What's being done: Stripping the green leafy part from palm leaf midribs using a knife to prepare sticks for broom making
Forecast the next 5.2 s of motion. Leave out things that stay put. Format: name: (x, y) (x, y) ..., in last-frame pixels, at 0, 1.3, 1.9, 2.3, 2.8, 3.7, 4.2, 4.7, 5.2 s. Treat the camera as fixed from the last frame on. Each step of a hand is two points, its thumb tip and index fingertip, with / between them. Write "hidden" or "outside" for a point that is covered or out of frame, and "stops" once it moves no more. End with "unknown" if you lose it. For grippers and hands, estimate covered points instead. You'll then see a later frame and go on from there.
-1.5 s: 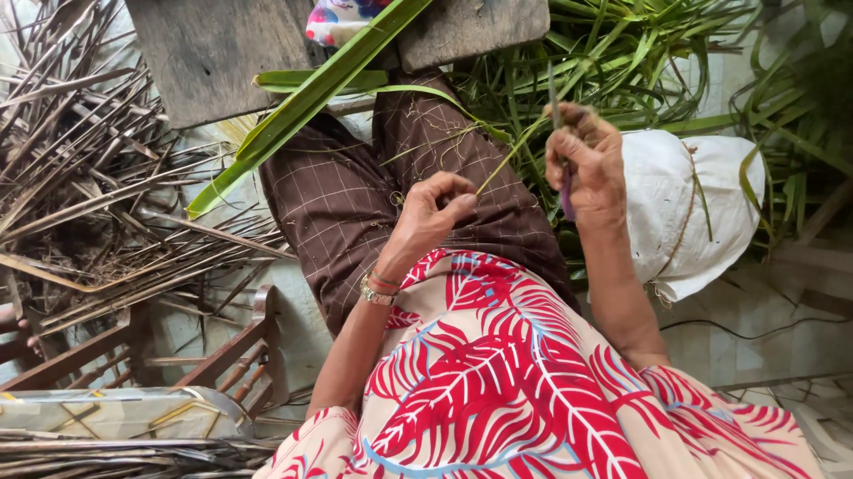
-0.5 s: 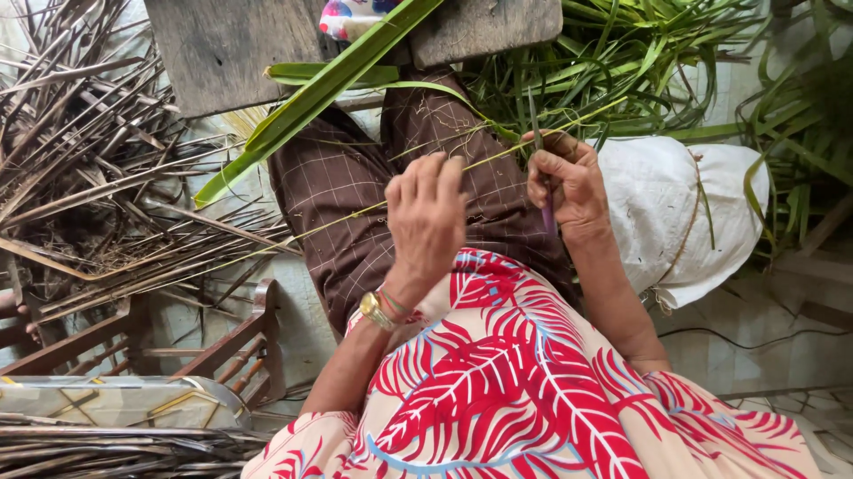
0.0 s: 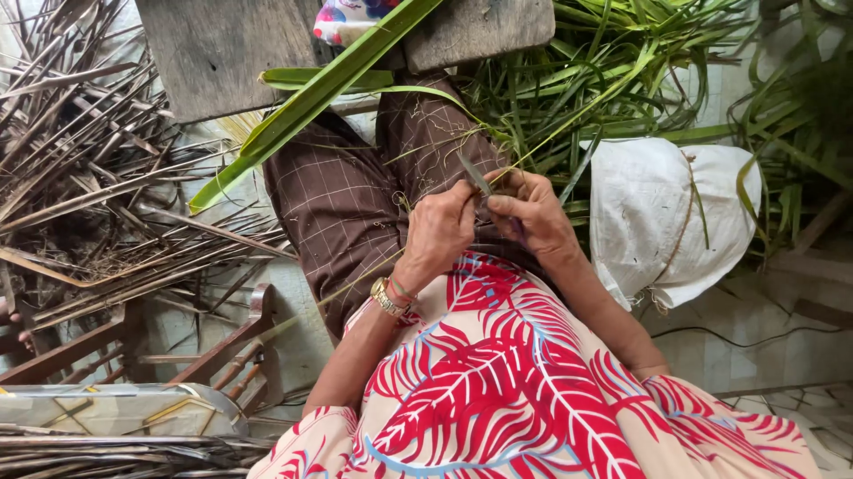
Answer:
knife with purple handle: (490, 197) (576, 157) (504, 198) (556, 179) (562, 206) (548, 192) (620, 167) (536, 213) (588, 174)
thin yellow-green palm midrib: (453, 213) (452, 224) (460, 198) (450, 212) (449, 206) (452, 226) (444, 223) (464, 215) (445, 237)
left hand: (472, 198)/(476, 199) (448, 223)/(454, 231) (475, 193)/(475, 194) (452, 213)/(456, 219) (455, 197)/(461, 203) (467, 215)/(469, 219) (451, 218)/(453, 222) (474, 211)/(475, 215) (454, 235)/(454, 236)
right hand: (493, 198)/(491, 177) (574, 98)/(567, 93) (496, 190)/(492, 170) (549, 132)/(549, 129) (547, 155)/(551, 149) (536, 147)/(530, 136) (625, 105)/(620, 98) (524, 177)/(517, 158) (608, 103)/(598, 97)

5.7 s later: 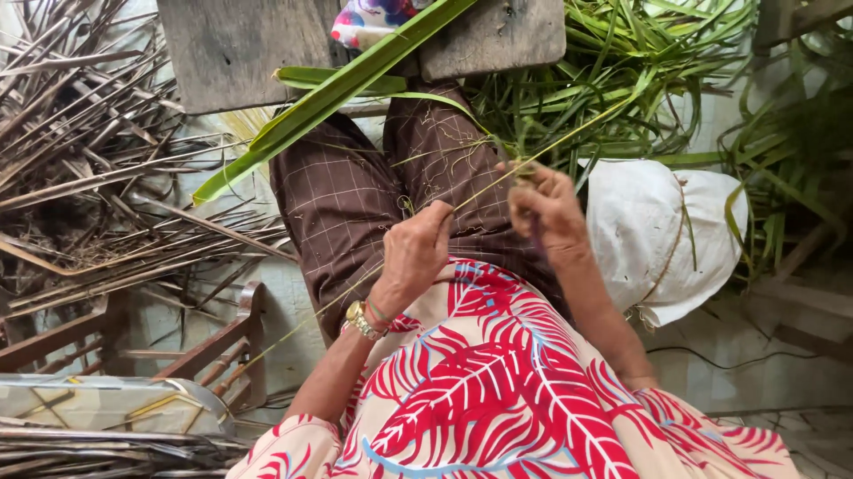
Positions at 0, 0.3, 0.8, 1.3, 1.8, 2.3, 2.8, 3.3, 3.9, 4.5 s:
knife with purple handle: (532, 213) (538, 221) (541, 199) (617, 170) (562, 194) (552, 195) (557, 202) (550, 178) (547, 184) (543, 203)
thin yellow-green palm midrib: (446, 216) (433, 215) (448, 235) (391, 224) (23, 304) (73, 300) hidden hidden hidden hidden
green palm leaflet with long midrib: (367, 72) (367, 72) (367, 72) (367, 72) (367, 72) (367, 72) (367, 72) (367, 72) (367, 72) (456, 16)
left hand: (448, 216)/(451, 219) (443, 207)/(450, 213) (460, 228)/(462, 233) (381, 233)/(382, 233) (63, 224)/(56, 217) (21, 264)/(34, 260) (215, 210)/(178, 195) (276, 220)/(244, 207) (244, 166)/(261, 180) (285, 167)/(295, 181)
right hand: (516, 187)/(510, 163) (540, 171)/(536, 148) (540, 166)/(532, 154) (655, 102)/(646, 103) (565, 128)/(557, 126) (546, 135)/(538, 132) (545, 147)/(538, 145) (543, 148)/(538, 146) (538, 152)/(532, 151) (528, 163)/(532, 168)

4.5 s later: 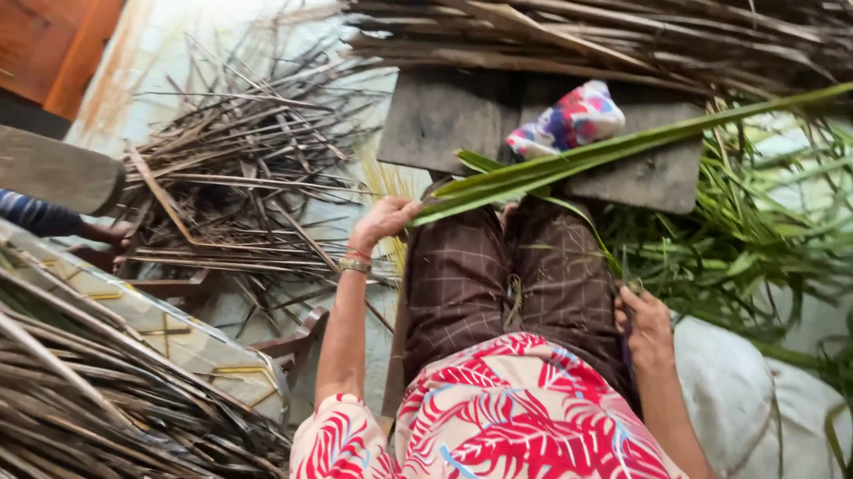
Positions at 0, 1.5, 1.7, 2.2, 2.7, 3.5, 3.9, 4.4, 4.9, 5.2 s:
knife with purple handle: (625, 326) (621, 297) (616, 276) (605, 267) (607, 271) (601, 246) (630, 253) (648, 249) (667, 251) (687, 271)
green palm leaflet with long midrib: (620, 146) (613, 150) (640, 167) (694, 193) (686, 202) (668, 178) (688, 185) (676, 192) (667, 217) (661, 231)
left hand: (416, 205)/(416, 218) (504, 176)/(497, 176) (524, 198)/(523, 198) (574, 227)/(571, 228) (583, 232)/(576, 233) (581, 222)/(582, 220) (596, 223)/(593, 220) (559, 239)/(560, 241) (555, 250)/(561, 240) (537, 260)/(542, 264)
right hand: (622, 285)/(625, 290) (617, 286)/(622, 286) (611, 280)/(615, 275) (601, 276)/(603, 266) (603, 282)/(603, 273) (597, 255)/(598, 247) (618, 235)/(626, 224) (639, 226)/(646, 213) (657, 229)/(670, 214) (680, 232)/(691, 222)

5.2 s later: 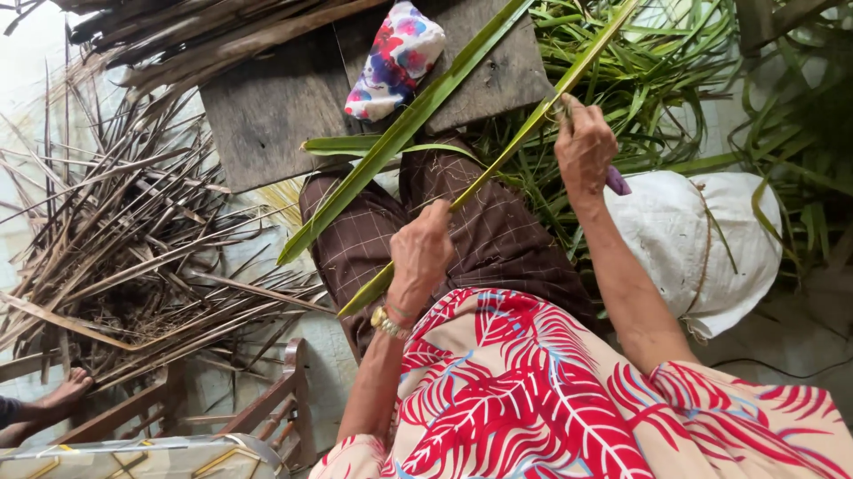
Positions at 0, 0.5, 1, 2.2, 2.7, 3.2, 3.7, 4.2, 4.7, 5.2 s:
knife with purple handle: (584, 144) (679, 113) (548, 194) (573, 188) (566, 187) (558, 195) (542, 202) (533, 199) (525, 195) (556, 173)
green palm leaflet with long midrib: (526, 129) (489, 149) (539, 111) (723, 65) (619, 15) (588, 91) (592, 111) (587, 106) (574, 115) (568, 132)
stripped green leaf blade: hidden hidden (520, 109) (580, 147) (544, 207) hidden hidden hidden hidden hidden
left hand: (439, 215)/(446, 215) (361, 255)/(368, 252) (491, 182)/(490, 174) (586, 203)/(590, 205) (532, 163)/(549, 157) (517, 181)/(521, 179) (503, 212)/(506, 216) (518, 185)/(521, 187) (512, 188)/(517, 188) (487, 219)/(487, 221)
right hand: (560, 111)/(564, 96) (680, 77)/(686, 68) (531, 169)/(531, 172) (569, 181)/(567, 184) (555, 186)/(575, 193) (558, 185)/(555, 176) (533, 191)/(535, 183) (530, 194)/(532, 176) (523, 186)/(527, 179) (559, 147)/(560, 145)

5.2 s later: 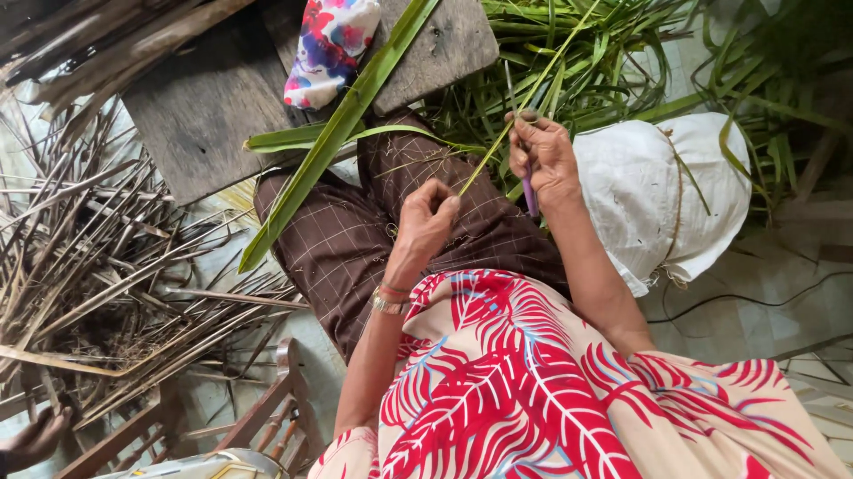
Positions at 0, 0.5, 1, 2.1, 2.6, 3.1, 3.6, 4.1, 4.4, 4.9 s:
knife with purple handle: (521, 144) (498, 164) (513, 173) (492, 178) (484, 176) (473, 199) (474, 193) (500, 157) (518, 148) (482, 176)
green palm leaflet with long midrib: (526, 100) (498, 130) (473, 187) (491, 155) (501, 127) (517, 106) (517, 97) (512, 100) (506, 123) (477, 146)
left hand: (455, 204)/(456, 206) (466, 176)/(467, 178) (435, 231)/(436, 236) (464, 197)/(464, 192) (443, 200)/(450, 201) (457, 183)/(460, 194) (460, 185)/(461, 196) (449, 205)/(452, 212) (418, 233)/(420, 241) (452, 182)/(457, 185)
right hand: (520, 116)/(521, 114) (493, 144)/(496, 141) (507, 144)/(510, 142) (487, 167)/(483, 152) (480, 164)/(475, 150) (468, 200)/(463, 179) (472, 193)/(471, 175) (496, 140)/(491, 134) (516, 112)/(508, 111) (474, 160)/(470, 155)

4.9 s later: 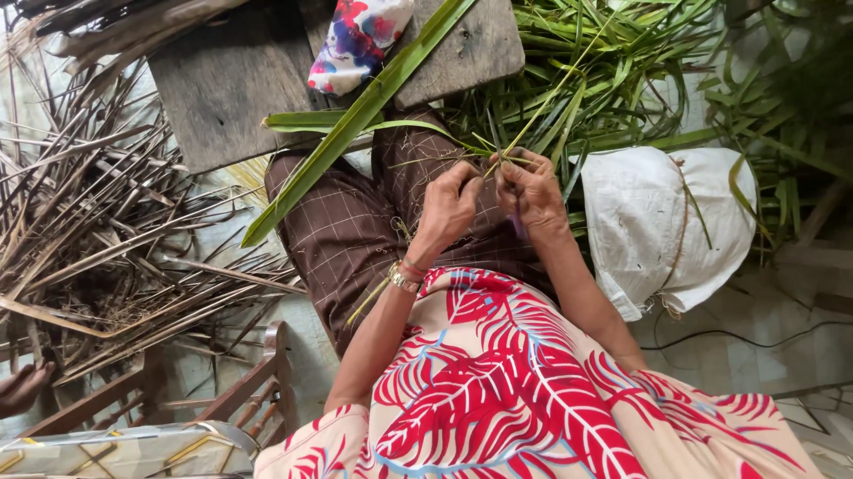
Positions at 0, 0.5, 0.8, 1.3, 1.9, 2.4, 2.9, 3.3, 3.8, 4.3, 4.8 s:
knife with purple handle: (507, 180) (526, 163) (544, 170) (570, 146) (630, 183) (545, 214) (558, 190) (516, 199) (520, 185) (508, 191) (511, 189)
green palm leaflet with long midrib: (507, 149) (481, 186) (447, 222) (401, 202) (466, 171) (524, 174) (539, 168) (507, 173) (502, 174) (496, 169) (504, 169)
left hand: (478, 181)/(482, 185) (437, 235)/(440, 245) (400, 264)/(403, 275) (360, 255)/(365, 260) (449, 203)/(450, 196) (479, 222)/(481, 217) (461, 236)/(461, 235) (465, 224)/(468, 221) (468, 220)/(469, 216) (448, 222)/(454, 225) (452, 225)/(457, 232)
right hand: (502, 163)/(497, 158) (526, 142)/(521, 138) (549, 131)/(542, 129) (559, 133)/(577, 124) (611, 172)/(619, 161) (534, 175)/(523, 164) (552, 162)/(544, 151) (507, 189)/(500, 181) (512, 175)/(505, 167) (502, 181)/(496, 167) (506, 179)/(500, 168)

